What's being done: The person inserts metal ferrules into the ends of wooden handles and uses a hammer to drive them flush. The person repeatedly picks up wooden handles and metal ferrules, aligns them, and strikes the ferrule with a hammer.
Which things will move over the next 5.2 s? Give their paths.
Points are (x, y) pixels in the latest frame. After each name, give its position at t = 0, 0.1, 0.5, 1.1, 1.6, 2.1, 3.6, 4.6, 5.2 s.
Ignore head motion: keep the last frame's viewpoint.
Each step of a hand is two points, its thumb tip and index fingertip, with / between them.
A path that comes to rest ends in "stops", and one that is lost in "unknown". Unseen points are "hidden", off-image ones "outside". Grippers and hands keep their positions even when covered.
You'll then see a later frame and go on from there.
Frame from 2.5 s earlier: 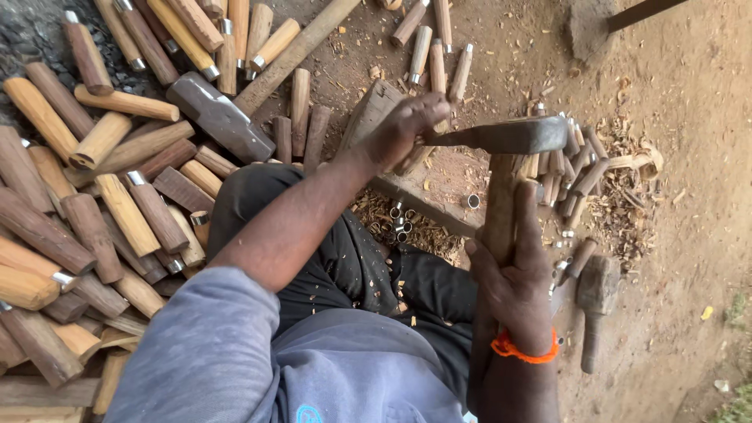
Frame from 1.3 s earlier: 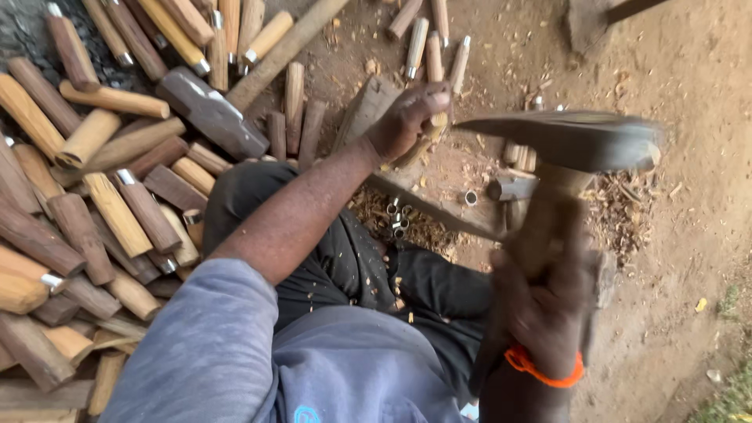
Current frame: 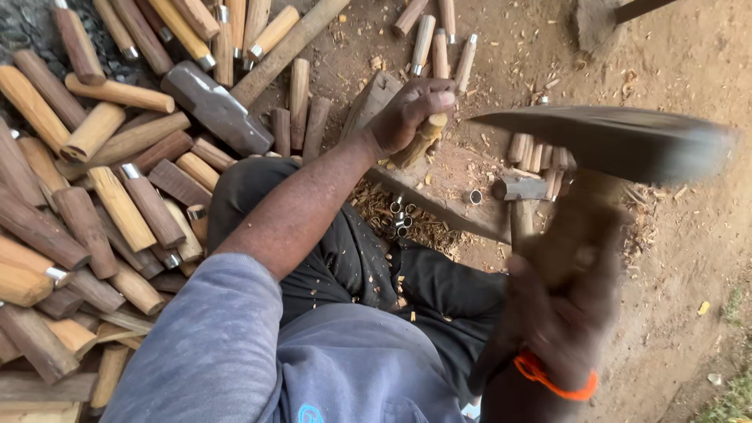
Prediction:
adze with wooden shaft: (584, 215) (596, 226) (557, 217) (500, 205) (517, 207) (531, 210) (544, 230) (521, 232) (521, 232)
light wooden handle blank: (422, 140) (422, 142) (422, 143) (423, 147) (422, 149) (417, 145) (423, 129) (454, 291) (472, 285)
left hand: (442, 108)/(456, 97) (442, 110)/(456, 97) (442, 106)/(453, 106) (438, 103)/(446, 119) (445, 105)/(440, 129) (446, 100)/(437, 130) (433, 92)/(453, 116) (483, 318)/(461, 302) (489, 252)/(466, 257)
right hand: (507, 269)/(596, 218) (510, 266)/(609, 220) (499, 263)/(577, 208) (472, 249)/(526, 188) (480, 259)/(548, 194) (484, 262)/(554, 204) (497, 267)/(568, 216) (448, 319)/(430, 290) (450, 313)/(471, 277)

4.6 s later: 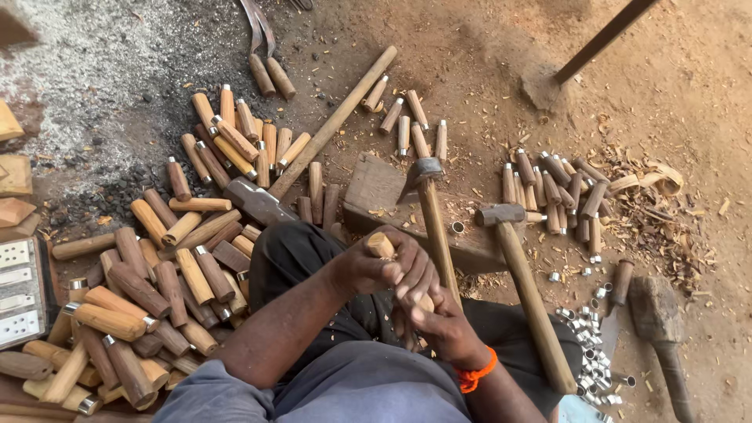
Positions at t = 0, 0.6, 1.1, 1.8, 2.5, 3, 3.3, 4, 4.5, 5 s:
adze with wooden shaft: (432, 217) (432, 217) (433, 229) (413, 227) (405, 180) (410, 179) (388, 195) (406, 181) (390, 191) (403, 183)
light wooden handle blank: (398, 273) (419, 271) (410, 240) (350, 174) (353, 172) (349, 170) (350, 171) (348, 172) (352, 173) (356, 174)
left hand: (394, 265)/(393, 269) (408, 233)/(403, 247) (410, 257)/(419, 219) (351, 145)/(345, 146) (354, 151)/(340, 144) (354, 146)/(347, 142) (350, 147)/(348, 142) (350, 148)/(346, 141) (356, 151)/(351, 142) (358, 144)/(351, 142)
right hand: (412, 307)/(399, 291) (417, 305)/(429, 273) (434, 271)/(451, 235) (413, 266)/(421, 209) (396, 241)/(412, 180) (394, 234)/(421, 173) (391, 239)/(400, 183) (396, 233)/(414, 176) (388, 242)/(400, 185) (397, 240)/(416, 180)

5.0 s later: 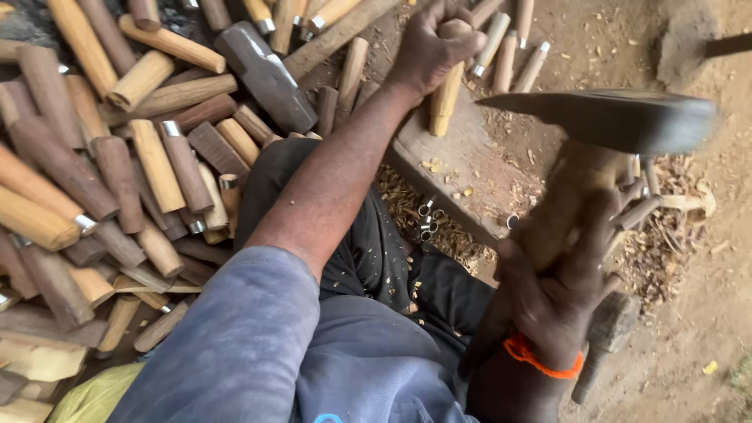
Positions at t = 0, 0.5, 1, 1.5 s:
adze with wooden shaft: (572, 188) (581, 193) (549, 188) (588, 196)
right hand: (499, 244)/(592, 192) (502, 235)/(589, 182) (480, 234)/(562, 171) (505, 238)/(603, 176)

